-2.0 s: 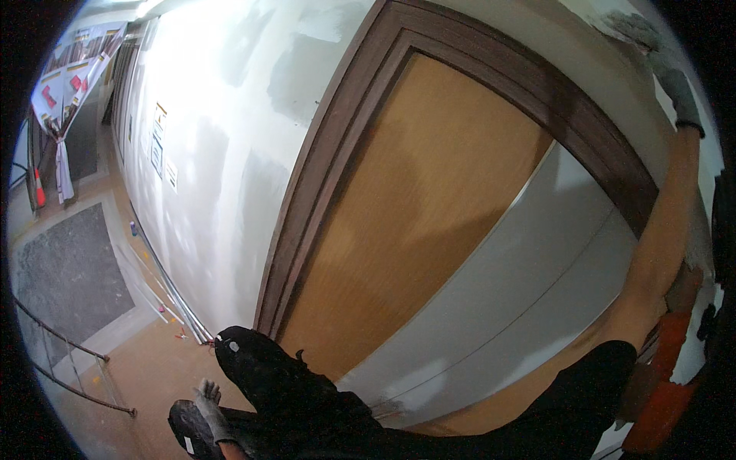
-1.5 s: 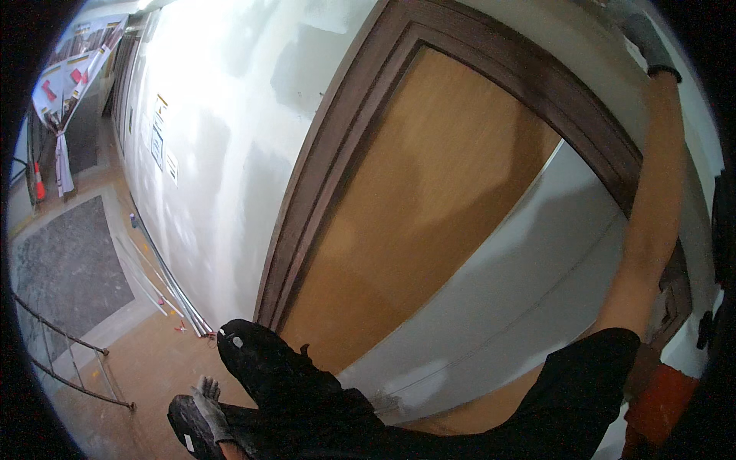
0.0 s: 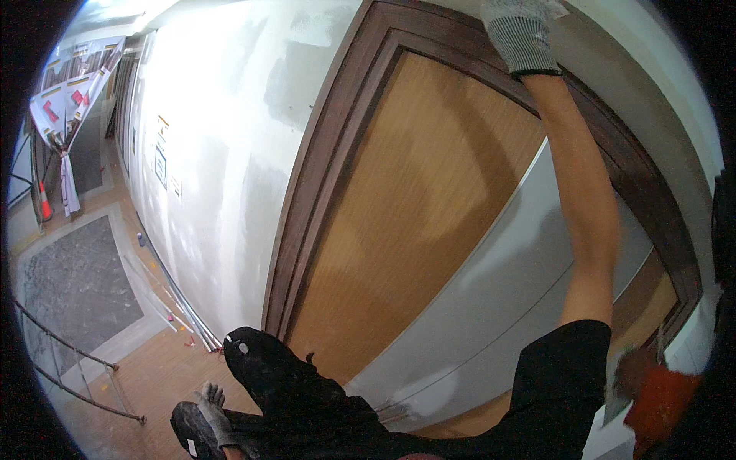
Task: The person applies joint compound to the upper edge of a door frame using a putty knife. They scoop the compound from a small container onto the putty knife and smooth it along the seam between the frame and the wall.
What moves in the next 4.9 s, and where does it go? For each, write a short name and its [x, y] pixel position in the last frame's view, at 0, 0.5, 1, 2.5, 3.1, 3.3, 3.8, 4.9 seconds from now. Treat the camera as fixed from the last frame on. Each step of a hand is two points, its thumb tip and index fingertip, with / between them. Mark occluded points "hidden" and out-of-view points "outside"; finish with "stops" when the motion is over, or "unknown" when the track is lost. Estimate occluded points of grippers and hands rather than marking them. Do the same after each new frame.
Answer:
wide flat plaster scraper: [554, 9] [566, 7] [575, 6] [672, 80] [578, 14] outside outside [480, 21]
right hand: outside outside [602, 3]/outside [676, 80]/[682, 81] outside outside outside [497, 56]/[497, 41]

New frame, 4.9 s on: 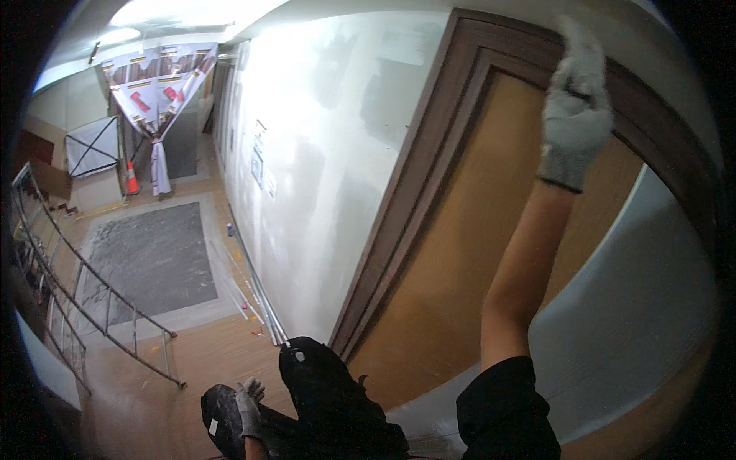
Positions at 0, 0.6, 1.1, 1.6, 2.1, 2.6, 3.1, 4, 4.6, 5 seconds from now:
wide flat plaster scraper: [573, 34] [221, 238] [188, 309] [174, 383] [182, 399] [208, 412] [214, 418] [219, 429] stops
left hand: [235, 382]/[253, 379] [192, 455]/[192, 446] outside outside outside outside outside outside outside outside
right hand: [597, 77]/[594, 59] [248, 234]/[236, 232] [208, 308]/[194, 302] [173, 373]/[173, 376] [179, 391]/[179, 392] [208, 405]/[209, 407] [216, 415]/[212, 415] [220, 424]/[218, 425] stops

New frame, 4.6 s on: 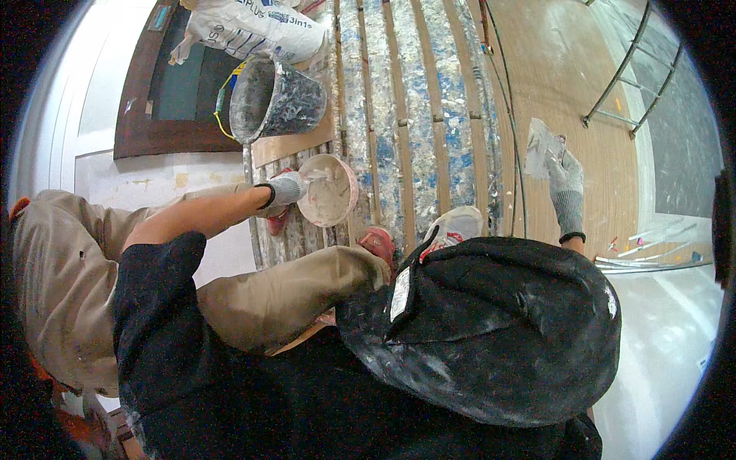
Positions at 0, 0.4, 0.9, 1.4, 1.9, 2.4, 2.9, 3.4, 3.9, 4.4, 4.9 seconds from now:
wide flat plaster scraper: [542, 147] [540, 145] [543, 146] [537, 150] [516, 146] [437, 168] [432, 166] [400, 173] [417, 170] [424, 158] [453, 143]
metal putty knife: [319, 177] [315, 182] [340, 159] [381, 136] [382, 147] [378, 144] [382, 153] [383, 151] [398, 146] [401, 133] [394, 130]
small pink bowl of joint compound: [327, 190] [323, 191] [346, 169] [385, 140] [392, 143] stops
left hand: [314, 185]/[308, 195] [307, 190]/[310, 187] [322, 179]/[330, 166] [361, 146]/[361, 137] [365, 149]/[367, 142] [363, 147]/[360, 139] [360, 159]/[359, 152] [378, 156]/[370, 150] [387, 155]/[385, 151] [395, 141]/[393, 137] [377, 132]/[376, 128]
right hand: [549, 154]/[548, 149] [549, 153]/[547, 145] [549, 152]/[546, 144] [543, 156]/[543, 147] [523, 152]/[519, 143] [454, 170]/[458, 170] [437, 161]/[432, 154] [424, 164]/[416, 165] [433, 160]/[422, 160] [449, 156]/[438, 153] [476, 142]/[463, 137]

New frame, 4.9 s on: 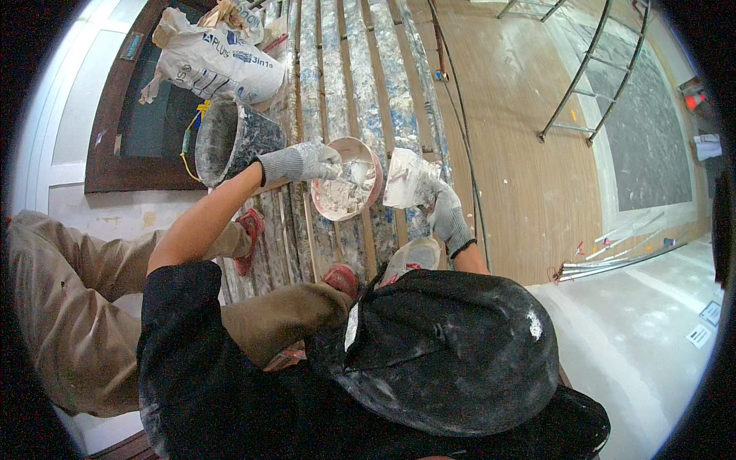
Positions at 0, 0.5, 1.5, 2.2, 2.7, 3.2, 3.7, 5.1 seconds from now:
wide flat plaster scraper: [408, 178] [412, 178] [482, 113] [504, 124] [509, 144] [528, 155] [618, 124] [597, 122]
metal putty knife: [351, 170] [350, 169] [440, 96] [459, 59] [528, 77] [492, 120] [395, 145] [325, 179]
left hand: [334, 174]/[334, 169] [328, 176]/[327, 173] [404, 115]/[418, 85] [407, 79]/[431, 54] [450, 65]/[435, 87] [425, 94]/[417, 106] [373, 144]/[356, 142] [308, 173]/[312, 168]
right hand: [430, 176]/[417, 172] [432, 176]/[420, 172] [528, 139]/[508, 117] [550, 160]/[524, 113] [556, 148]/[539, 128] [572, 155]/[544, 119] [601, 174]/[635, 142] [612, 160]/[615, 136]

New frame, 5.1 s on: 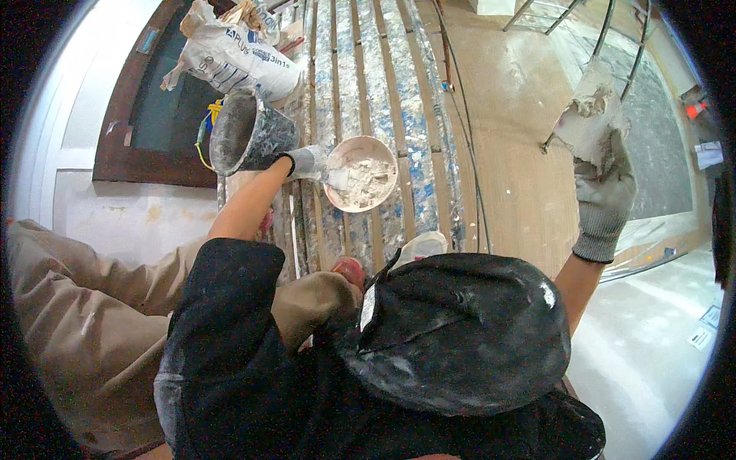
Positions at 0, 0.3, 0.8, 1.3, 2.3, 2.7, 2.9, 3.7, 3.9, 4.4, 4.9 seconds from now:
wide flat plaster scraper: [590, 115] [585, 108] [588, 115] [641, 167] [697, 266] hidden hidden hidden hidden hidden hidden
metal putty knife: [333, 178] [308, 183] [295, 179] hidden hidden hidden hidden hidden hidden hidden hidden
left hand: [317, 172]/[321, 168] [293, 176]/[291, 174] [305, 144]/[296, 144] [448, 185]/[460, 162] [476, 177]/[477, 165] [705, 267]/[706, 241] unknown
right hand: [605, 148]/[607, 127] [585, 151]/[601, 122] [602, 139]/[592, 124] [693, 211]/[693, 190] [691, 296]/[697, 276] unknown

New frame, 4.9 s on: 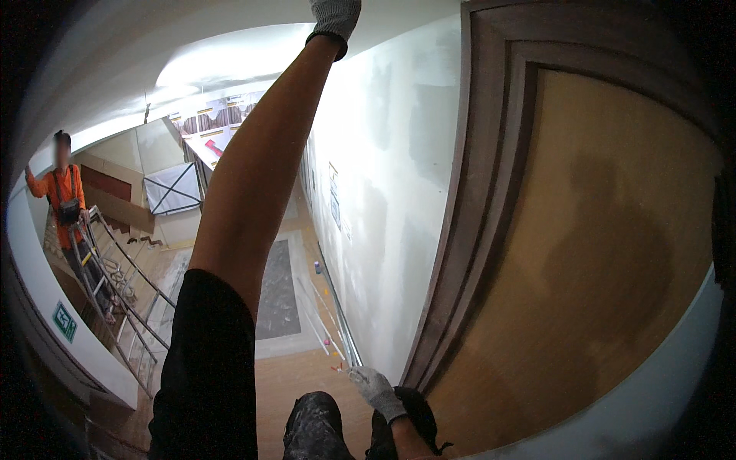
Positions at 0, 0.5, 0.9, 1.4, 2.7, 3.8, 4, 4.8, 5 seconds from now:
right hand: [352, 374]/[352, 372] [364, 375]/[363, 370] [368, 380]/[368, 375] [368, 377]/[369, 373] [365, 384]/[365, 381] [359, 384]/[361, 380] [361, 384]/[363, 381] stops

